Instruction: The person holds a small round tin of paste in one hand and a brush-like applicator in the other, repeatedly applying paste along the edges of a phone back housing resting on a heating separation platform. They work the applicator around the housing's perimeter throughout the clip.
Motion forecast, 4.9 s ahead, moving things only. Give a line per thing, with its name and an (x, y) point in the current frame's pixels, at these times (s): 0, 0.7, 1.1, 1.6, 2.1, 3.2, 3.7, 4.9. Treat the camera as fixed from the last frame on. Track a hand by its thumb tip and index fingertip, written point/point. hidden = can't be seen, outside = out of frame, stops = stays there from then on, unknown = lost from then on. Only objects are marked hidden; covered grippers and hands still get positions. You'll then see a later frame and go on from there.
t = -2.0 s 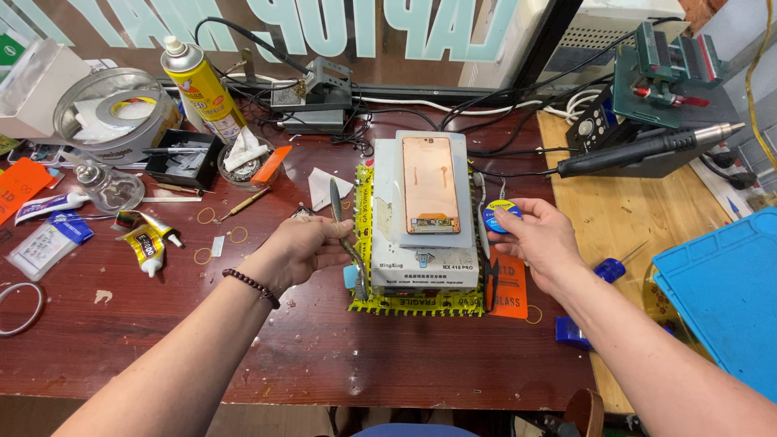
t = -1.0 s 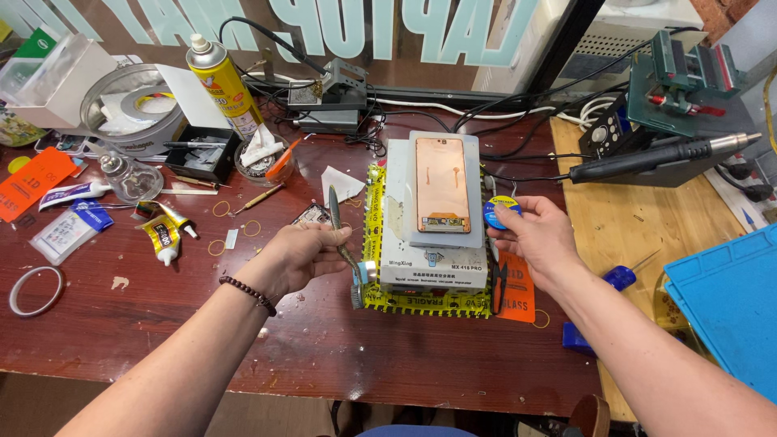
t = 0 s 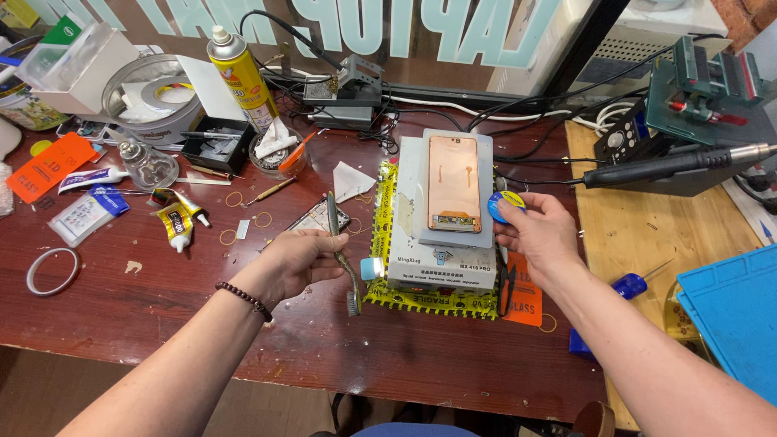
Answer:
dark green toothbrush: (340, 254) (337, 239) (340, 235) (348, 229) (360, 229) (383, 225) (382, 228) (362, 241)
small round blue and yellow tin: (506, 208) (505, 215) (509, 219) (519, 228) (531, 236) (551, 255) (556, 241) (539, 224)
left hand: (344, 236)/(341, 243) (341, 224)/(339, 228) (346, 218)/(339, 225) (354, 212)/(350, 220) (365, 211)/(362, 219) (390, 206)/(386, 214) (387, 211)/(385, 218) (368, 225)/(365, 231)
right hand: (501, 203)/(513, 200) (503, 212)/(511, 209) (508, 216)/(517, 213) (519, 224)/(526, 220) (530, 233)/(536, 229) (552, 253)/(557, 249) (557, 237)/(565, 233) (537, 219)/(542, 217)

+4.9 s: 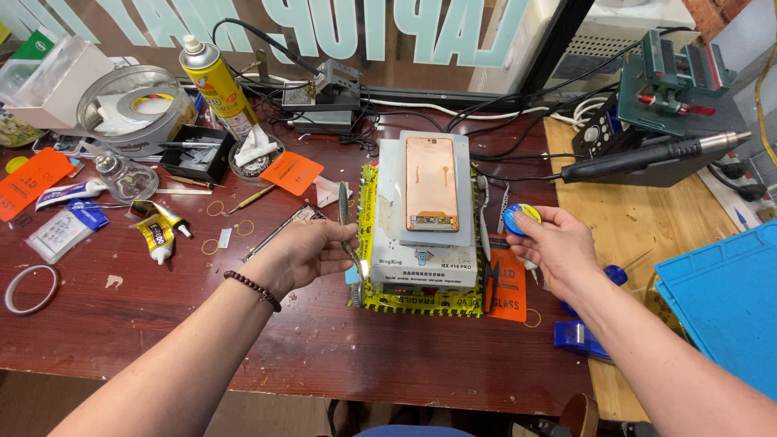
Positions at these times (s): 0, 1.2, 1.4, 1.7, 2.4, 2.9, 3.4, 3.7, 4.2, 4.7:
dark green toothbrush: (347, 244) (333, 256) (330, 257) (326, 260) (314, 250) (331, 238) (313, 254) (314, 250) (323, 243) (307, 232)
small round blue and yellow tin: (522, 220) (507, 211) (504, 211) (500, 209) (494, 213) (482, 220) (484, 229) (484, 228) (484, 229) (489, 235)
left hand: (352, 228)/(350, 234) (336, 237)/(335, 245) (334, 239)/(332, 247) (329, 242)/(327, 249) (316, 234)/(324, 241) (338, 218)/(344, 225) (324, 232)/(327, 241) (321, 227)/(324, 234) (319, 219)/(326, 224) (307, 211)/(326, 217)
right hand: (520, 215)/(525, 212) (506, 208)/(513, 205) (503, 207)/(510, 204) (499, 206)/(508, 203) (493, 209)/(496, 205) (481, 213)/(483, 212) (492, 223)/(494, 222) (492, 223)/(495, 221) (492, 224)/(491, 223) (497, 231)/(495, 229)

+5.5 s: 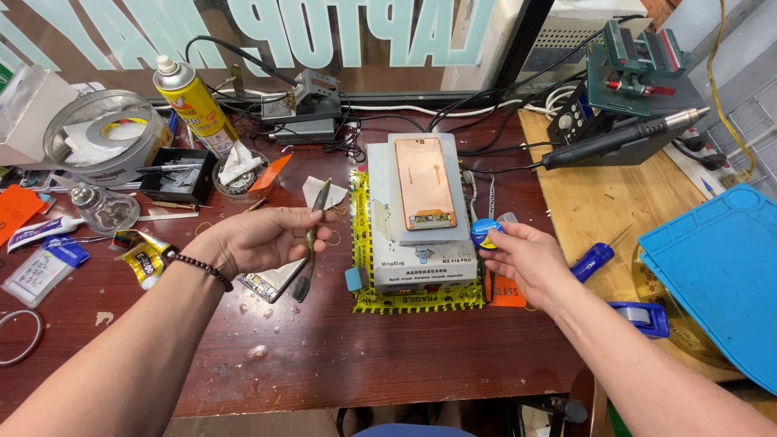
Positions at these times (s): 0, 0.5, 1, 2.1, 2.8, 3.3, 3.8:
dark green toothbrush: (312, 240) (325, 236) (326, 241) (317, 262) (315, 252) (316, 250) (333, 240)
small round blue and yellow tin: (487, 233) (496, 232) (503, 225) (492, 209) (473, 213) stops
left hand: (315, 213)/(331, 219) (326, 213)/(336, 215) (323, 221)/(328, 226) (314, 243)/(320, 247) (311, 233)/(320, 238) (313, 231)/(324, 236) (332, 222)/(342, 231)
right hand: (494, 231)/(490, 229) (502, 229)/(501, 228) (509, 224)/(507, 219) (499, 209)/(498, 207) (470, 218)/(469, 218) (479, 208)/(478, 218) (498, 240)/(478, 264)

